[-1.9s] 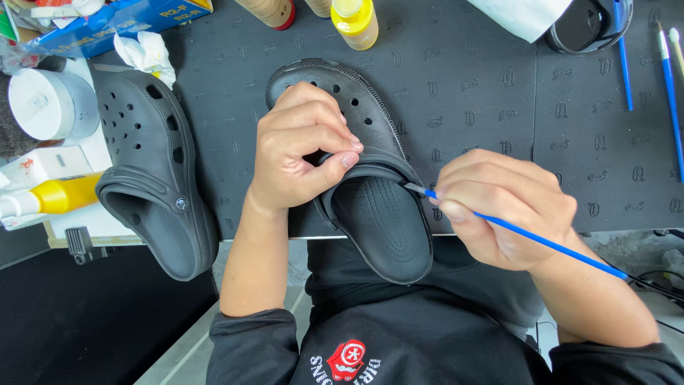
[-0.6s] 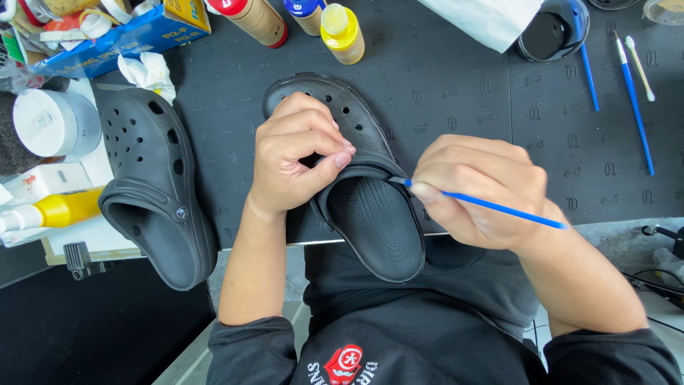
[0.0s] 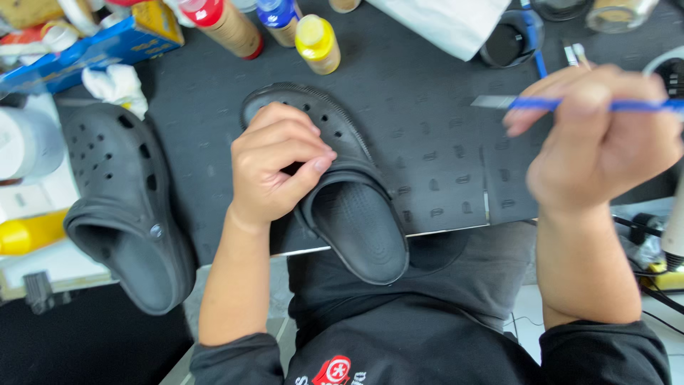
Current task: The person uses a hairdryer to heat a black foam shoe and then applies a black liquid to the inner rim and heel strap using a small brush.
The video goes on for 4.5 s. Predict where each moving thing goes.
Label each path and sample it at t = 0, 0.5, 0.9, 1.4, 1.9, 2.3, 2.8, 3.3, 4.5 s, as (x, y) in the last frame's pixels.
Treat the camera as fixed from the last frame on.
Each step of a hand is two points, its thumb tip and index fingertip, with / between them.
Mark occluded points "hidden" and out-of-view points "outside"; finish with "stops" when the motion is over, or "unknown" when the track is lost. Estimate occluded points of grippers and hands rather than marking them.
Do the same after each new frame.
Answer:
blue-handled flat paintbrush: (588, 105) (566, 3) (583, 16) (544, 144) (464, 153) (466, 159) (482, 179) (463, 190) (429, 188)
left hand: (331, 155)/(326, 155) (330, 158)/(325, 151) (330, 158)/(325, 153) (332, 161)/(325, 162) (333, 161)/(326, 161) (336, 161)/(329, 161) (340, 158)/(333, 158) (344, 156)/(337, 157) (337, 163)/(326, 163)
right hand: (587, 86)/(563, 102) outside/(540, 5) (601, 39)/(580, 56) (559, 142)/(528, 148) (396, 159)/(409, 162) (393, 165)/(409, 166) (401, 183)/(417, 176) (395, 182)/(411, 176) (380, 181)/(393, 170)

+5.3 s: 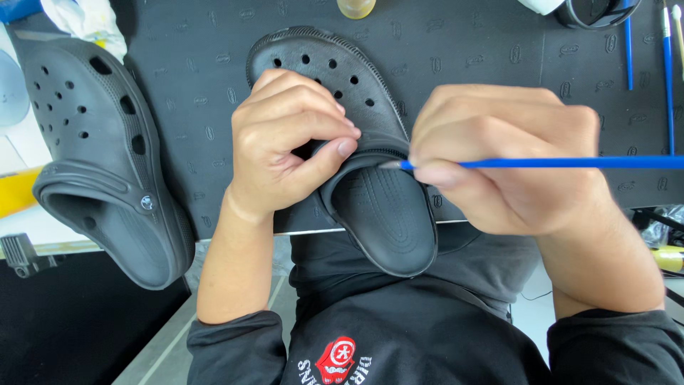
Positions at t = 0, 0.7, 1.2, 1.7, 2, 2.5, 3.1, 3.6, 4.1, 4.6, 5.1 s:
black foam clog: (346, 145) (348, 149) (348, 146) (350, 143) (347, 143) (348, 142) (347, 139) (349, 136) (346, 144) (376, 141) (400, 147)
blue-handled flat paintbrush: (540, 163) (563, 213) (557, 232) (557, 247) (565, 254) (571, 268) (573, 283) (537, 311) outside outside (599, 64)
left hand: (358, 139)/(349, 136) (354, 140)/(345, 128) (352, 142)/(348, 128) (352, 139)/(348, 125) (352, 138)/(346, 126) (350, 133)/(344, 123) (351, 129)/(343, 121) (350, 127)/(342, 120) (294, 52)/outside (378, 48)/outside (384, 123)/(366, 90)
right hand: (415, 156)/(436, 149) (537, 199)/(530, 183) (507, 203)/(511, 194) (501, 215)/(517, 207) (502, 220)/(517, 214) (490, 229)/(506, 226) (493, 245)/(511, 238) (489, 284)/(507, 274) outside/(683, 149) outside outside

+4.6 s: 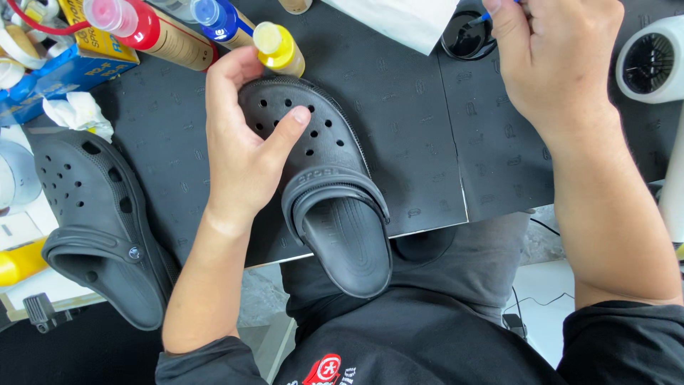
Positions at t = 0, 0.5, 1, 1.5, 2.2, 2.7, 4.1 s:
blue-handled flat paintbrush: (494, 11) (474, 97) (448, 206) (437, 209) (440, 218) (462, 231) (425, 228)
left hand: (304, 110)/(254, 63) (313, 169)/(293, 146) (326, 185)/(326, 172) (326, 187)/(325, 177) (327, 184)/(325, 175) (326, 182)/(325, 172) (324, 184)/(318, 179)
right hand: (515, 4)/(524, 15) outside/(540, 3) (434, 206)/(434, 196) (427, 204)/(420, 197) (441, 211)/(442, 204) (448, 220)/(447, 215) (398, 220)/(408, 206)

